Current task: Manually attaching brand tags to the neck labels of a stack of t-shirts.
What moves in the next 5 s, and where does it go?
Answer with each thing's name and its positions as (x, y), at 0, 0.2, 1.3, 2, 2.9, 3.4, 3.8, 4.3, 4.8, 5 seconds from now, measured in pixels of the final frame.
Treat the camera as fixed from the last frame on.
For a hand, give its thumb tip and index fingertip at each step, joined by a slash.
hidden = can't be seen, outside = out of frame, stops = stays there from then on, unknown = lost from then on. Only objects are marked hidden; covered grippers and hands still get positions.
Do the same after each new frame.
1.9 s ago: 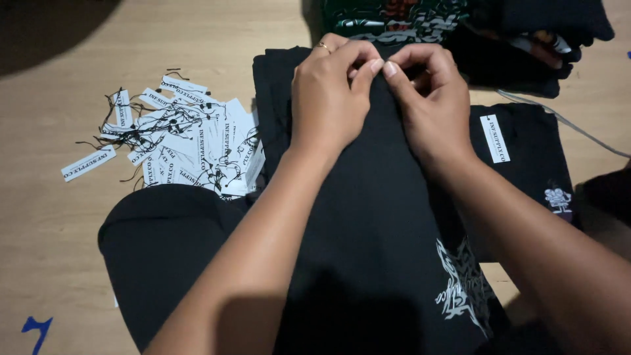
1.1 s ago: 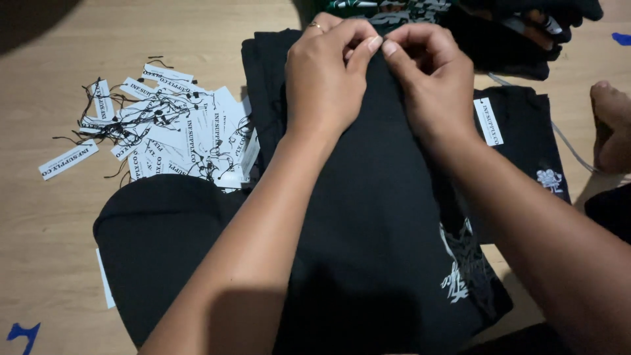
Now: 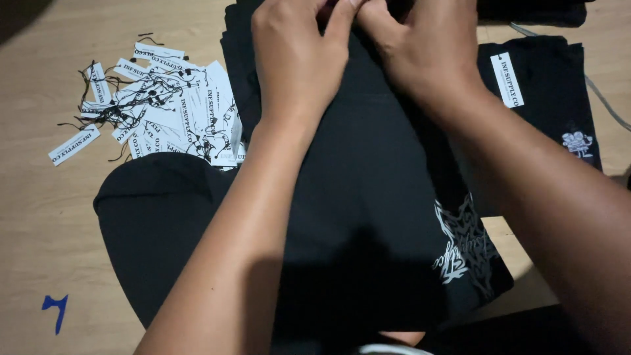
white brand tag with black string: hidden hidden hidden hidden hidden hidden (317, 145) (398, 114) (380, 90) (374, 82)
left hand: outside/(346, 8) (353, 10)/(357, 2) outside outside outside (303, 53)/(288, 74) outside/(346, 28) (381, 6)/(357, 26) (377, 45)/(370, 29) (367, 33)/(358, 15)

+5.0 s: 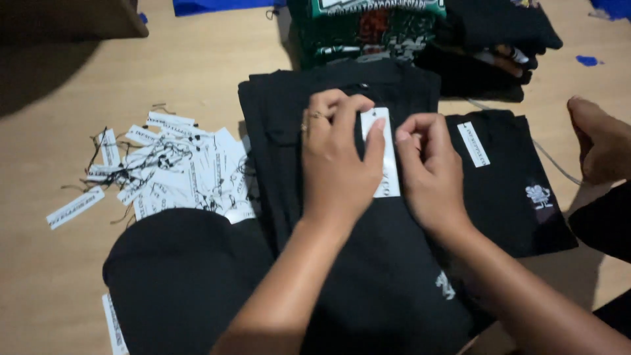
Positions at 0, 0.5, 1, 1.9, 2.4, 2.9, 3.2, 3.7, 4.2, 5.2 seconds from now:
white brand tag with black string: (381, 153) (389, 145) (389, 139) (375, 136) (379, 138) (392, 133) (388, 137) (383, 138) (376, 143) (365, 141)
left hand: (376, 120)/(369, 107) (377, 110)/(366, 95) (383, 115)/(371, 97) (369, 105)/(365, 93) (368, 113)/(371, 89) (378, 114)/(369, 82) (375, 117)/(370, 84) (372, 115)/(360, 99) (372, 125)/(389, 111) (386, 136)/(384, 116)
right hand: (401, 132)/(402, 136) (405, 125)/(404, 130) (408, 121)/(409, 119) (395, 118)/(395, 116) (402, 120)/(401, 116) (403, 116)/(403, 96) (404, 116)/(402, 107) (393, 119)/(399, 116) (388, 128)/(393, 135) (406, 140)/(395, 134)

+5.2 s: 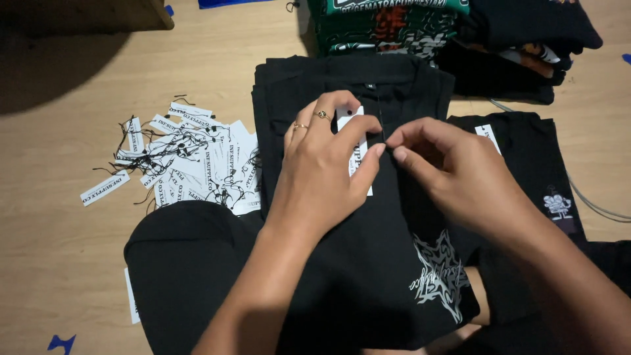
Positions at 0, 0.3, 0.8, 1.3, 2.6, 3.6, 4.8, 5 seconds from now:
white brand tag with black string: (357, 152) (361, 152) (360, 146) (350, 141) (355, 142) (360, 143) (341, 134) (341, 134)
left hand: (377, 149)/(374, 130) (378, 146)/(371, 136) (376, 140)/(377, 134) (378, 139)/(380, 135) (379, 128)/(380, 125) (353, 148)/(363, 120) (322, 129)/(314, 92) (313, 134)/(298, 98)
right hand: (398, 153)/(389, 146) (402, 154)/(392, 149) (406, 130)/(396, 119) (399, 139)/(374, 145) (400, 155)/(379, 127) (381, 142)/(382, 156) (430, 100)/(435, 69) (408, 117)/(421, 75)

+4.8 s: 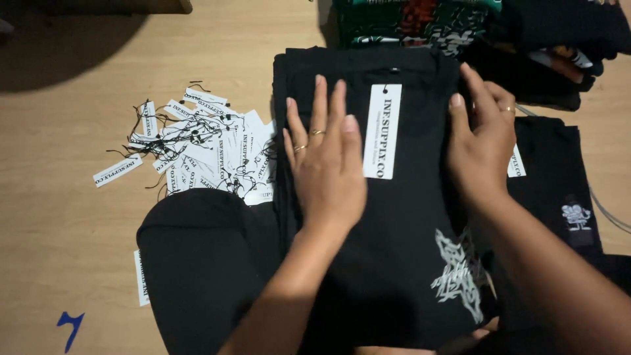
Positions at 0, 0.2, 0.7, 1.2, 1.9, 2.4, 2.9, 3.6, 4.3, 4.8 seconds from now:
folded black t-shirt with white spiky logo: (386, 199) (384, 199) (384, 199) (378, 199) (374, 199) stops
left hand: (347, 121)/(340, 82) (336, 126)/(322, 88) (339, 125)/(321, 86) (307, 146)/(291, 160) (291, 132)/(288, 138) (288, 96)/(284, 95) (289, 89)/(289, 98) (293, 73)/(291, 90) (297, 72)/(293, 71) (282, 65)/(286, 72)
right hand: (458, 97)/(467, 64) (438, 113)/(454, 69) (433, 96)/(437, 56) (455, 151)/(468, 148) (454, 139)/(486, 124) (316, 203)/(302, 145) (296, 219)/(293, 154) (298, 220)/(294, 163) stops

